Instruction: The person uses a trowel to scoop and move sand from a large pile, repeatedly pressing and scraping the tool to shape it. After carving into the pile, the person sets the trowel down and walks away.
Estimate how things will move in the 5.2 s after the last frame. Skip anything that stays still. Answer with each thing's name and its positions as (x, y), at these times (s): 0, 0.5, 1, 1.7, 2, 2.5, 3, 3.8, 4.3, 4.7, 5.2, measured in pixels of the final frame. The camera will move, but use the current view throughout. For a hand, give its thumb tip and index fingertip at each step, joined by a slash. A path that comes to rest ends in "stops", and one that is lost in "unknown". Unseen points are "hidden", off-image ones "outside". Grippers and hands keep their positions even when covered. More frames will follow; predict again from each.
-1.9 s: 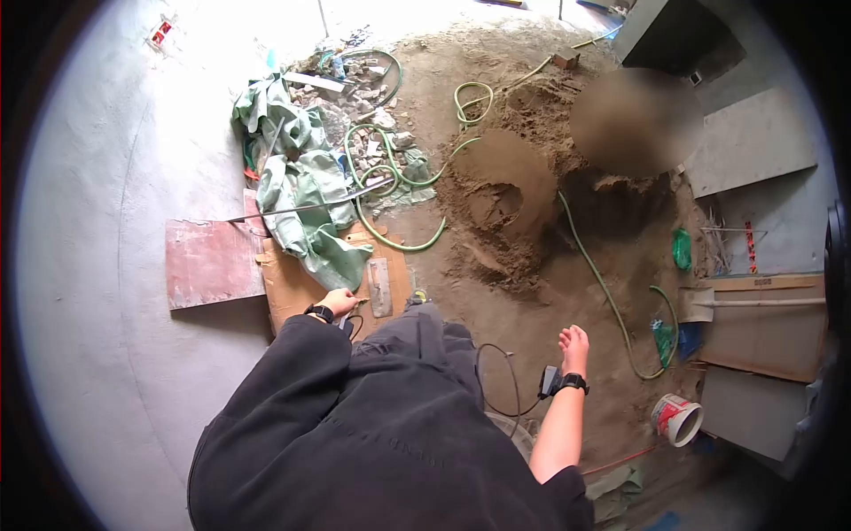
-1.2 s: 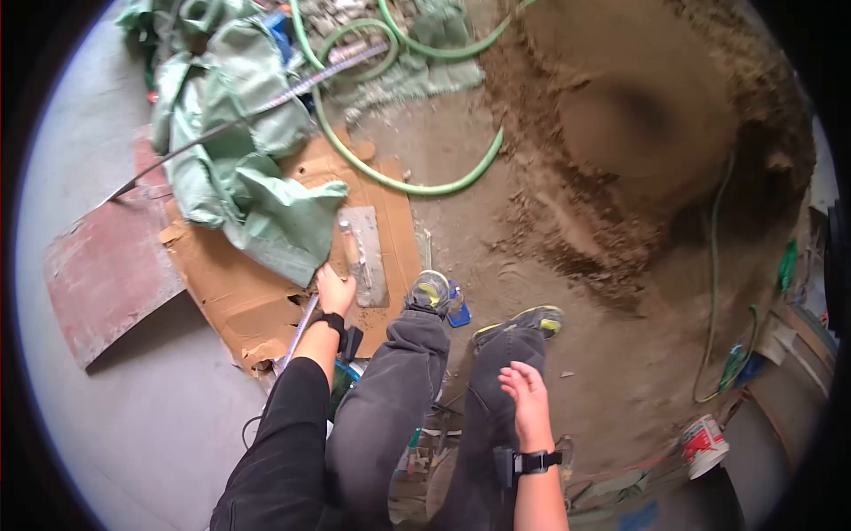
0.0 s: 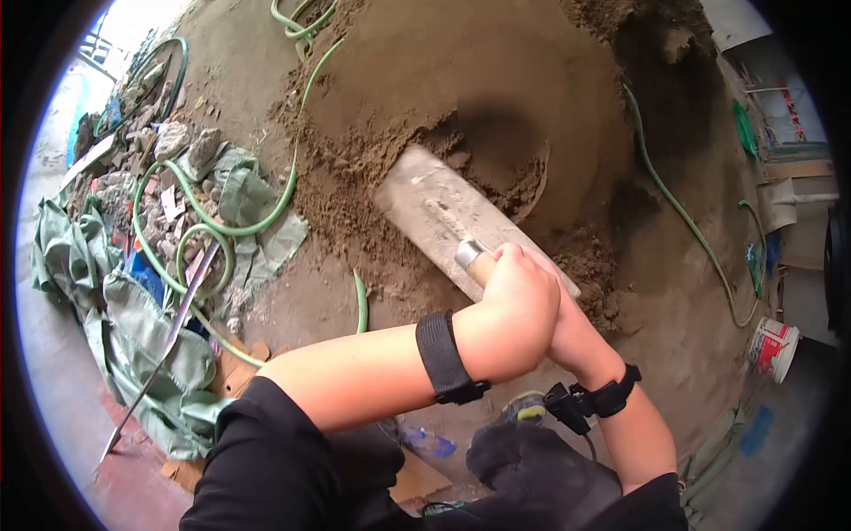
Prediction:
steel plastering trowel with wooden handle: (468, 234) (485, 314) (592, 241) (588, 237) (581, 225) (554, 193) (517, 196) (379, 157) (411, 143) (413, 145) (359, 226)
left hand: (502, 330)/(509, 311) (511, 363)/(515, 355) (530, 344)/(563, 311) (497, 342)/(506, 334) (490, 340)/(497, 332) (476, 333)/(481, 326) (459, 330)/(463, 317) (400, 220)/(375, 218) (426, 192)/(410, 180) (432, 197)/(421, 172) (378, 279)/(363, 262)
right hand: (503, 320)/(518, 247) (524, 393)/(516, 340) (572, 313)/(589, 261) (562, 301)/(584, 255) (559, 288)/(577, 242) (539, 261)/(553, 209) (510, 270)/(517, 220) (503, 395)/(520, 345) (535, 381)/(545, 347) (540, 376)/(550, 344) (521, 368)/(528, 332)

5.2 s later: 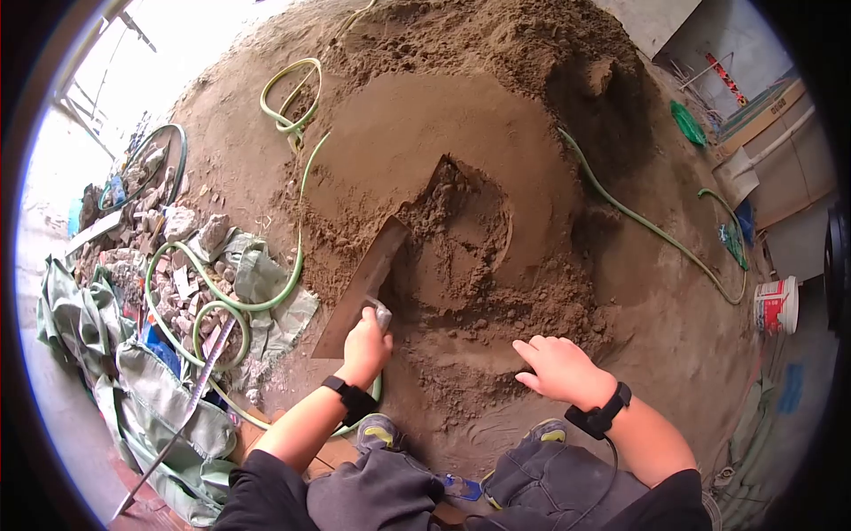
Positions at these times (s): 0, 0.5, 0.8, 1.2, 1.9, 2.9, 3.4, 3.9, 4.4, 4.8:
steel plastering trowel with wooden handle: (363, 292) (409, 284) (452, 290) (528, 276) (511, 148) (449, 151) (454, 170) (463, 255) (512, 264) (505, 267)
left hand: (387, 333)/(372, 319) (431, 330)/(415, 323) (471, 339)/(474, 326) (477, 410)/(461, 399) (495, 402)/(489, 390) (478, 420)/(485, 406) (475, 416)/(486, 403) (479, 422)/(487, 408) (480, 427)/(483, 411) (481, 393)/(479, 382)
right hand: (521, 378)/(519, 346) (441, 395)/(441, 368) (448, 381)/(445, 369) (548, 339)/(555, 317) (565, 208)/(544, 152) (478, 182)/(472, 159) (460, 202)/(463, 196) (490, 311)/(478, 289) (535, 268)/(553, 245) (533, 334)/(540, 311)

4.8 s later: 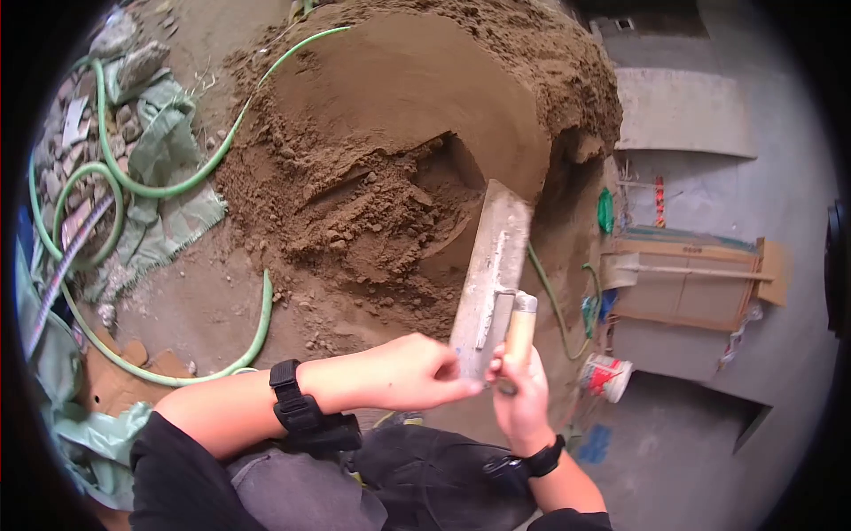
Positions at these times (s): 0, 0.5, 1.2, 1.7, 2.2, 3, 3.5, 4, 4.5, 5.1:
steel plastering trowel with wooden handle: (495, 285) (470, 314) (469, 275) (458, 271) (474, 280) (425, 273) (458, 281) (460, 268) (460, 281) (454, 257)
left hand: (467, 403)/(441, 385) (454, 325)/(446, 308) (467, 275)/(457, 272) (455, 268)/(444, 265) (465, 280)/(455, 274) (417, 277)/(404, 279) (442, 283)/(424, 278) (442, 265)/(428, 262) (441, 285)/(427, 279) (436, 260)/(424, 263)
right hand: (510, 356)/(509, 335) (389, 352)/(416, 341) (401, 297)/(424, 295) (398, 291)/(415, 292) (406, 296)/(421, 297) (372, 319)/(392, 309) (393, 310)/(413, 303) (406, 282)/(412, 291) (393, 307)/(409, 302) (397, 276)/(411, 280)

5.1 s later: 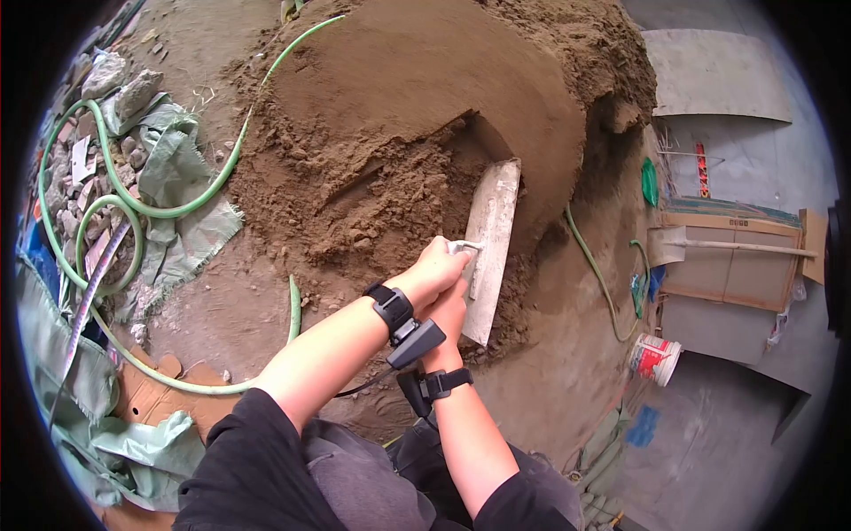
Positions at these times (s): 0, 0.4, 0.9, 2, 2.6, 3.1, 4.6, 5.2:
steel plastering trowel with wooden handle: (488, 248) (453, 253) (498, 240) (458, 203) (457, 201) (415, 246) (459, 207) (437, 229)
left hand: (468, 252)/(456, 256) (433, 269)/(425, 274) (486, 278)/(478, 271) (477, 220)/(459, 232) (475, 216)/(459, 230) (419, 261)/(415, 264) (458, 223)/(454, 229) (430, 249)/(429, 250)
right hand: (425, 274)/(442, 275) (406, 305)/(423, 291) (458, 303)/(478, 283) (444, 218)/(430, 217) (438, 218)/(427, 212) (389, 263)/(382, 259) (437, 224)/(426, 227) (411, 251)/(404, 249)

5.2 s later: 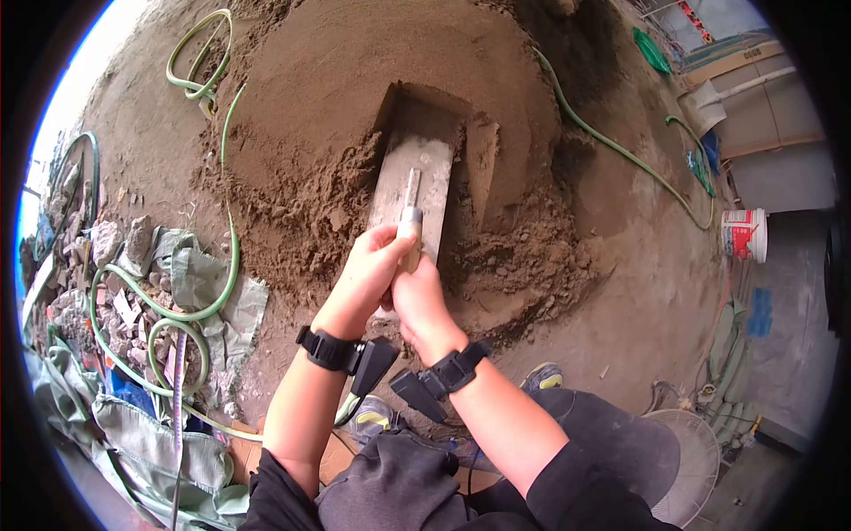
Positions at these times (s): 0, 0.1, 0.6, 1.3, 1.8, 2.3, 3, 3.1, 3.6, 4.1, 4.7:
steel plastering trowel with wooden handle: (410, 215) (407, 233) (420, 224) (438, 198) (435, 263) (447, 223) (453, 249) (452, 267) (457, 238) (446, 285) (468, 272)
left hand: (410, 238)/(417, 237) (408, 259)/(414, 257) (422, 249)/(430, 248) (444, 214)/(449, 215) (444, 295)/(445, 288) (457, 246)/(460, 242) (466, 273)/(467, 270) (470, 296)/(469, 291) (483, 269)/(475, 260) (470, 322)/(464, 310) (461, 387)/(451, 385)
right hand: (392, 249)/(386, 250) (390, 271)/(386, 269) (400, 269)/(405, 261) (421, 238)/(425, 232) (421, 311)/(424, 303) (439, 265)/(439, 254) (446, 295)/(448, 280) (449, 318)/(450, 299) (458, 295)/(457, 280) (448, 339)/(449, 333) (525, 326)/(516, 308)

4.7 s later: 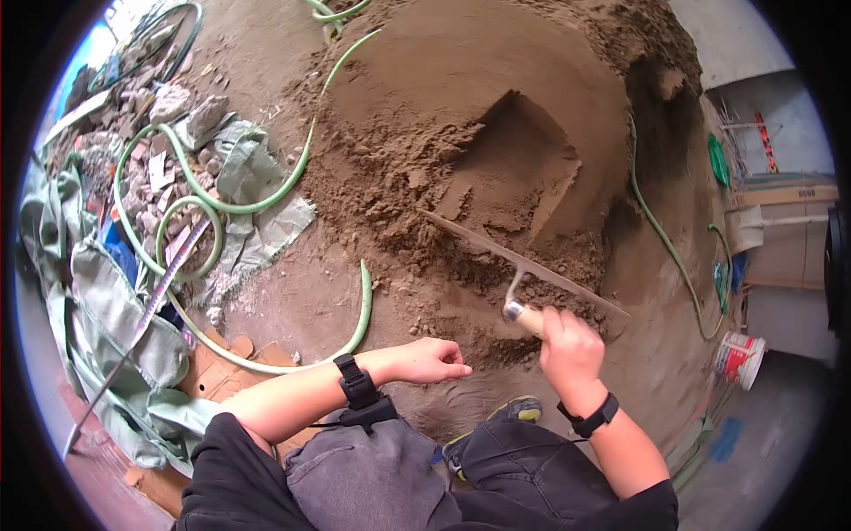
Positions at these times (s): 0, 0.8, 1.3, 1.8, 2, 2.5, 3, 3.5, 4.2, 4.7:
steel plastering trowel with wooden handle: (520, 268) (498, 217) (506, 158) (488, 119) (476, 117) (456, 125) (495, 140) (506, 234) (441, 186) (421, 148)
left hand: (470, 372)/(456, 370) (454, 352)/(442, 354) (453, 346)/(439, 348) (441, 341)/(430, 344) (437, 340)/(425, 342) unknown
right hand: (549, 335)/(549, 314) (513, 244)/(519, 227) (517, 218)/(532, 179) (501, 165)/(510, 132) (488, 165)/(495, 131) (472, 172)/(477, 139) (524, 213)/(517, 174) (543, 254)/(541, 251) (467, 224)/(461, 223) (443, 170)/(444, 188)

